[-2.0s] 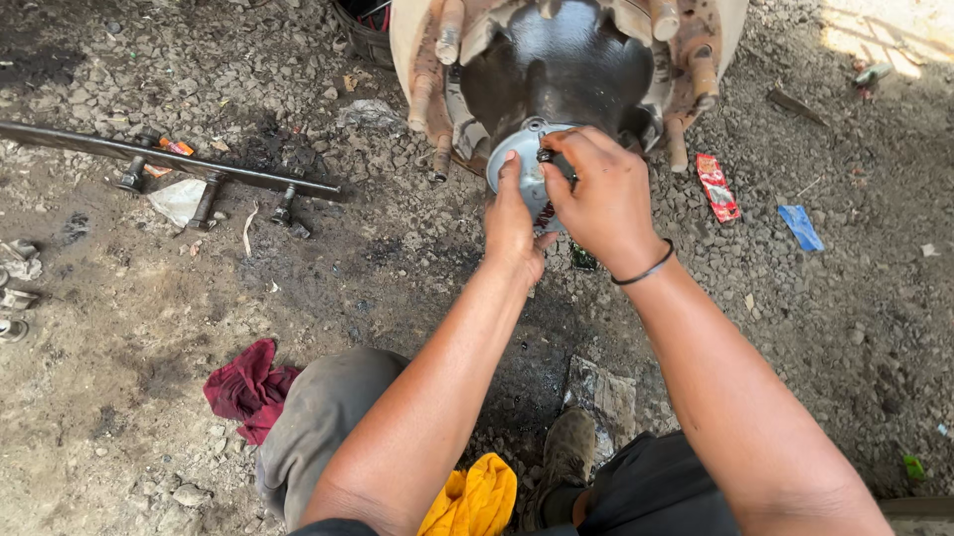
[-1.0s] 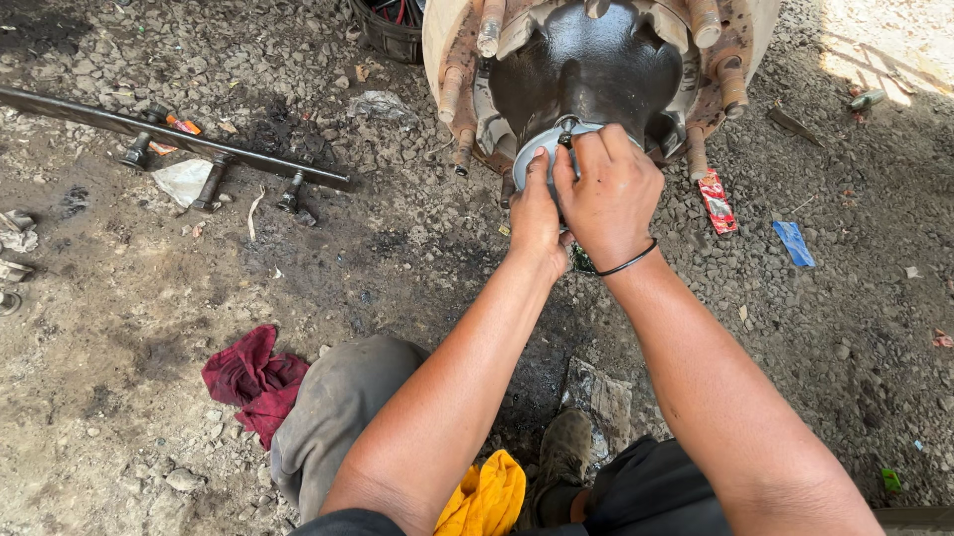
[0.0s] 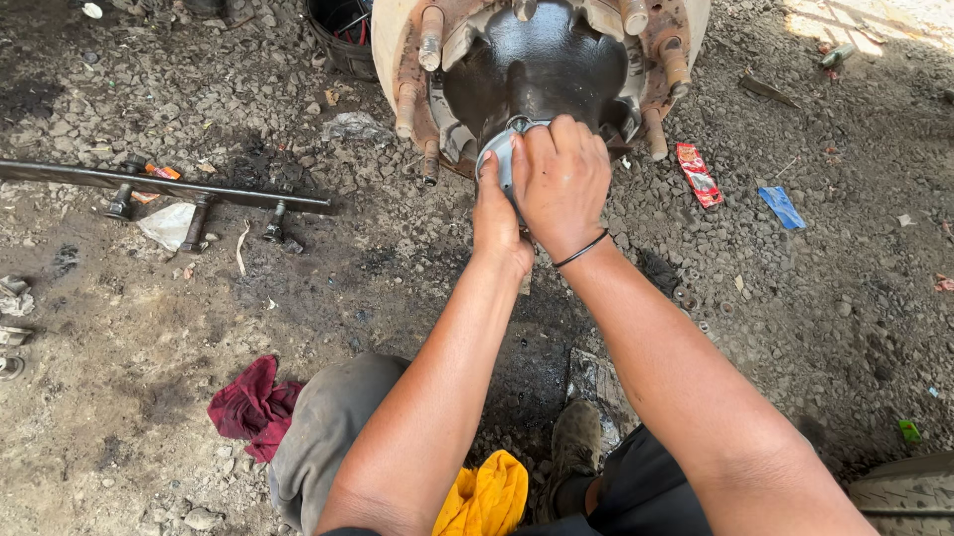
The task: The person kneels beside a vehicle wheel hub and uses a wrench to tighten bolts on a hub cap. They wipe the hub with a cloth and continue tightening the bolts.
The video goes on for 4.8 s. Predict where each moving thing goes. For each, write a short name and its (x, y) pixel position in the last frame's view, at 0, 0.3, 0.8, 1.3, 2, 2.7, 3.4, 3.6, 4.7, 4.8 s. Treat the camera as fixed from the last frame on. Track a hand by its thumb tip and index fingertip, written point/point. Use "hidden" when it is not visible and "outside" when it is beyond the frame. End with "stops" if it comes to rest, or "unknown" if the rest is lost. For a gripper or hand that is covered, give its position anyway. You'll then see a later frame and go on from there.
right hand: (514, 141)/(531, 149) (509, 148)/(533, 154) (511, 140)/(540, 147) (514, 150)/(534, 144) (510, 151)/(540, 128) (509, 152)/(525, 142) (509, 144)/(530, 143) (506, 143)/(539, 126) (516, 147)/(525, 134) (512, 135)/(540, 144)

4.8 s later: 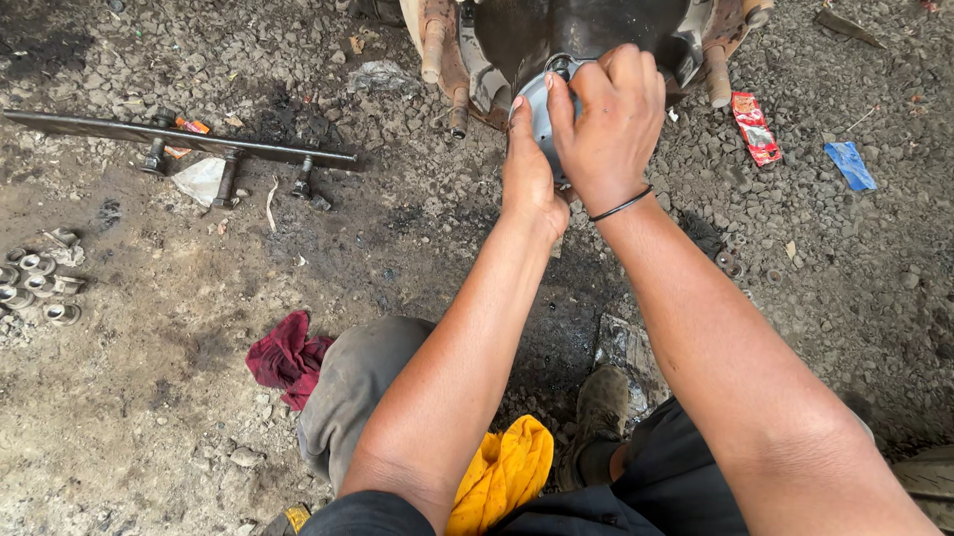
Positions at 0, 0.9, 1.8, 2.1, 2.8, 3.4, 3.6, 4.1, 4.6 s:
right hand: (550, 81)/(581, 91) (556, 91)/(576, 90) (562, 94)/(582, 78) (560, 93)/(580, 80) (560, 81)/(587, 92) (560, 71)/(585, 87) (564, 84)/(584, 86) (567, 89)/(582, 77) (567, 85)/(590, 69)

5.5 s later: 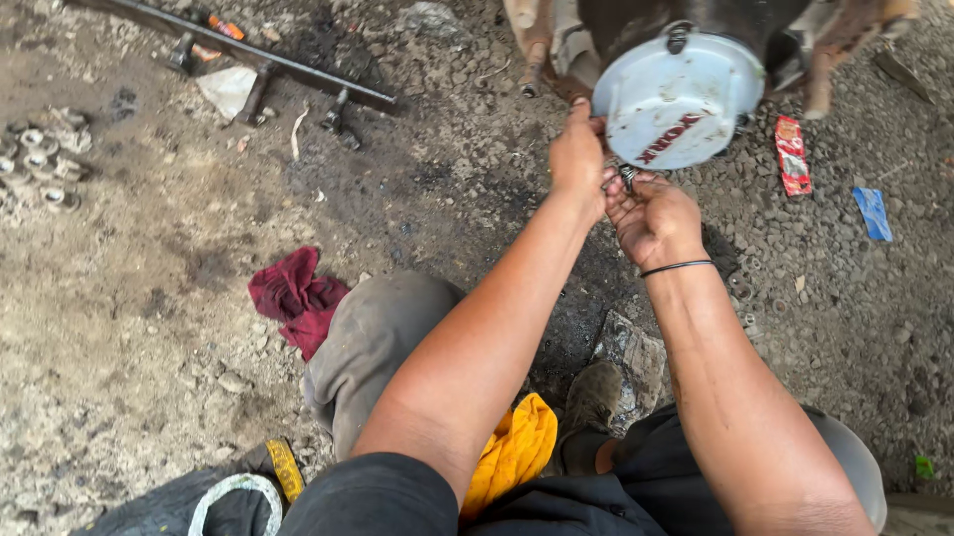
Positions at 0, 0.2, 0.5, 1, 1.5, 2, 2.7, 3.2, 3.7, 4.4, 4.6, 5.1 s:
dark bolt with washer: (625, 176) (628, 164) (633, 147) (642, 119) (636, 121) stops
left hand: (579, 106)/(614, 128) (596, 123)/(597, 136) (636, 160)/(623, 168) (646, 114)/(648, 130) (639, 106)/(637, 127) (641, 109)/(640, 129) (624, 116)/(632, 132) (638, 122)/(636, 139) stops
right hand: (633, 165)/(626, 158) (622, 154)/(617, 145) (629, 142)/(632, 131) (641, 120)/(630, 117) (635, 112)/(631, 115) (637, 135)/(630, 120) (629, 127)/(621, 134) (623, 134)/(622, 122) (622, 133)/(621, 142) (616, 125)/(613, 133) stops

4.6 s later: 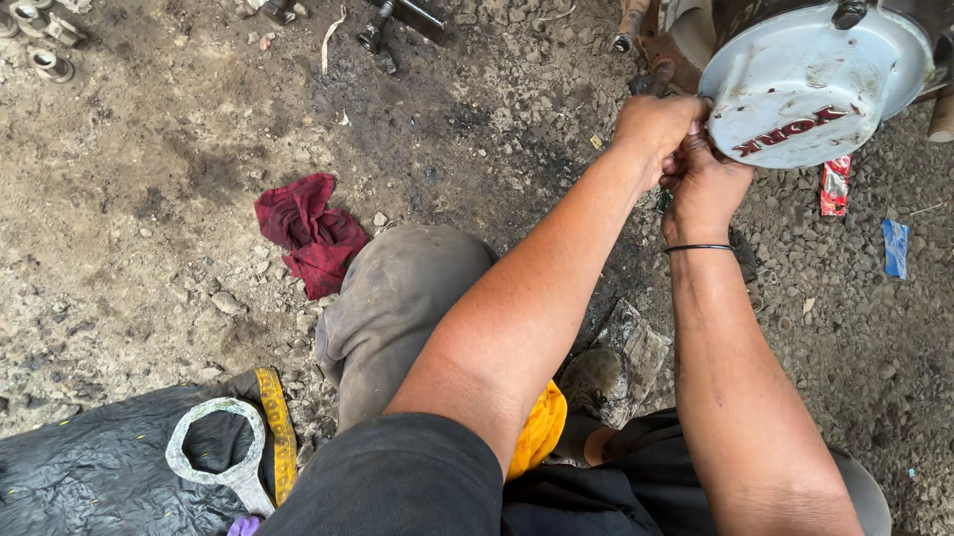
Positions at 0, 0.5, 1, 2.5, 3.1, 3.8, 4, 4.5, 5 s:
dark bolt with washer: (705, 103) (707, 101) (705, 101) (675, 105) hidden hidden hidden hidden hidden
dark bolt with washer: hidden hidden hidden hidden (796, 120) (764, 120) stops
left hand: (708, 100)/(699, 123) (708, 103)/(703, 123) (706, 103)/(706, 122) (665, 113)/(671, 127) (640, 107)/(640, 120) (603, 105)/(613, 115) (595, 97)/(616, 120) (598, 106)/(608, 116) (601, 111)/(610, 113)
right hand: (694, 107)/(691, 113) (694, 108)/(695, 109) (697, 107)/(694, 115) (745, 168)/(740, 162) (787, 117)/(796, 140) (753, 123)/(744, 146) (762, 124)/(734, 144) (751, 127)/(754, 145) (764, 120)/(755, 147)

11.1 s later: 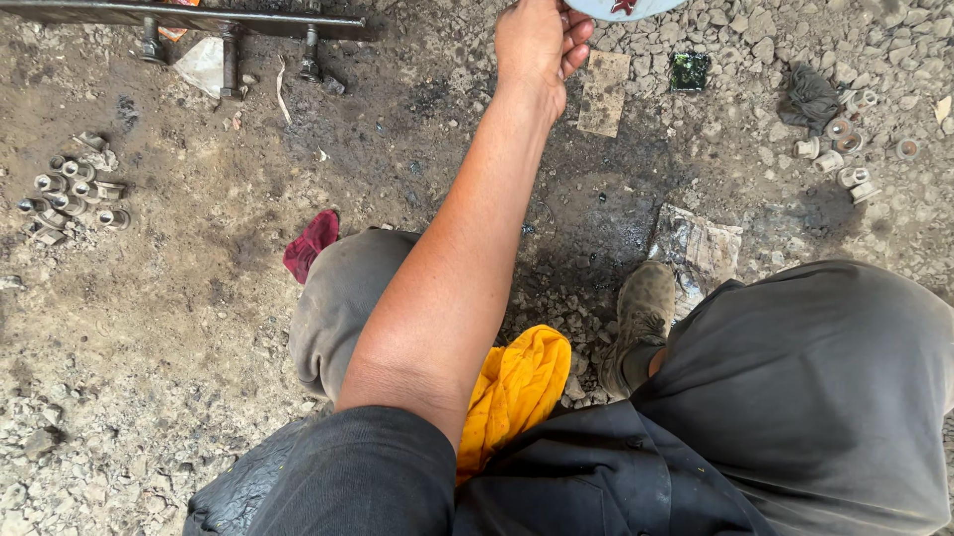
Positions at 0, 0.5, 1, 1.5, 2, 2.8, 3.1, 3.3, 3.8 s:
left hand: outside/(577, 5) outside/(584, 12) outside/(577, 8) outside/(575, 7) (558, 4)/(581, 8) (559, 13)/(578, 7) (567, 9)/(585, 14) (553, 9)/(572, 16) outside

